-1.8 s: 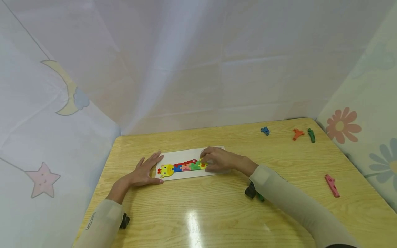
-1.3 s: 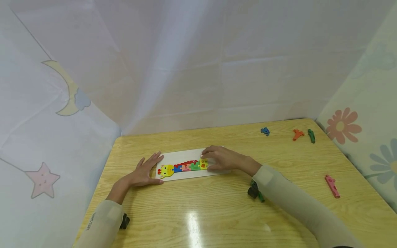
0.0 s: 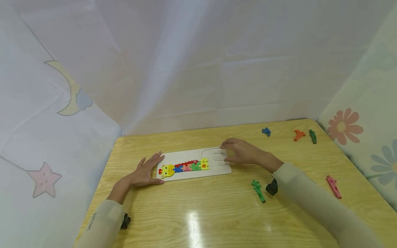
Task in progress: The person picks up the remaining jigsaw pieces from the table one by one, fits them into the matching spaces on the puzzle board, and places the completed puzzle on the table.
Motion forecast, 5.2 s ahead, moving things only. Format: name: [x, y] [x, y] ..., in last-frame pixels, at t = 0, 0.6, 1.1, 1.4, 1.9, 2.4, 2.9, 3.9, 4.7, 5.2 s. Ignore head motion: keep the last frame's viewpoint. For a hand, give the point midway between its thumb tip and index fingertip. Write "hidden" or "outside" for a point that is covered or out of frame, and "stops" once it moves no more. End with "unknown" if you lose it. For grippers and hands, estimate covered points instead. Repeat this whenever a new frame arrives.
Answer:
right hand: [227, 156] [239, 150] [249, 145] [254, 143] [261, 139] [266, 137] [268, 136] [268, 135] [265, 139] [265, 140]

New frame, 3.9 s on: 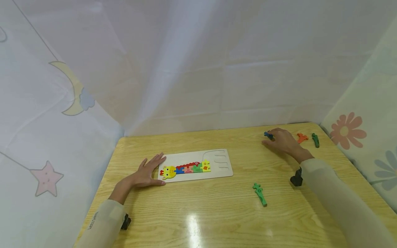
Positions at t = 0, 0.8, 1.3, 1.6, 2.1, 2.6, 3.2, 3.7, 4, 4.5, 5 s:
small blue jigsaw piece: [269, 136] [265, 138] [264, 139] [264, 138] [265, 139] [264, 139] [263, 140] [261, 140] [260, 141] [256, 140] [252, 139]
right hand: [270, 138] [267, 141] [267, 142] [267, 141] [266, 140] [266, 140] [264, 141] [265, 142] [264, 143] [261, 142] [257, 141]

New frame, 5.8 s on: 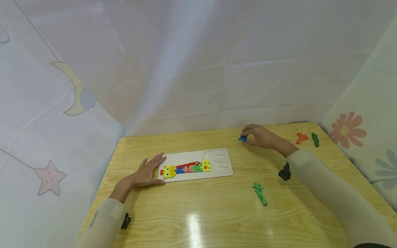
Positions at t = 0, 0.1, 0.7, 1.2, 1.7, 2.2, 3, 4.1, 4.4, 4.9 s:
small blue jigsaw piece: [243, 138] [242, 138] [235, 139] [230, 140] [225, 142] [220, 144] [212, 149] [206, 154] stops
right hand: [248, 141] [247, 141] [241, 141] [235, 142] [230, 143] [225, 145] [216, 151] [210, 155] stops

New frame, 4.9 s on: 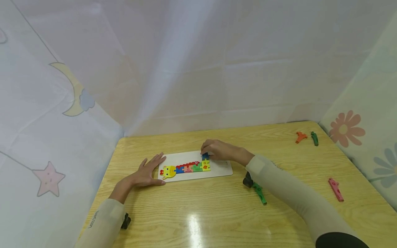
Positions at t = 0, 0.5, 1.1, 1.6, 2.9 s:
right hand: [209, 158] [209, 159] [210, 158] [210, 156] [223, 151]

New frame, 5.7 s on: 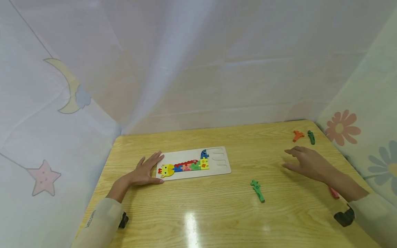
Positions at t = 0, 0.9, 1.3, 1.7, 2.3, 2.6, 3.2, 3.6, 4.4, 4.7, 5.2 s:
long pink jigsaw piece: [334, 193] [334, 193] [334, 193] [334, 193] [334, 193] [334, 193] [334, 188] [333, 187] [330, 185] [326, 183] [321, 178]

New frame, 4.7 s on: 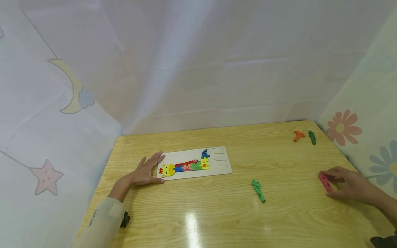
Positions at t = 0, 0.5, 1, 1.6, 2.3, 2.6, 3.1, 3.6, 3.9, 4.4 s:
long pink jigsaw piece: [326, 183] [320, 178] [313, 173] [305, 167] [292, 163] [289, 161] [281, 159] [275, 158] [271, 157] [265, 156]
right hand: [329, 185] [324, 181] [318, 175] [310, 169] [297, 165] [293, 164] [285, 161] [279, 160] [275, 160] [268, 160]

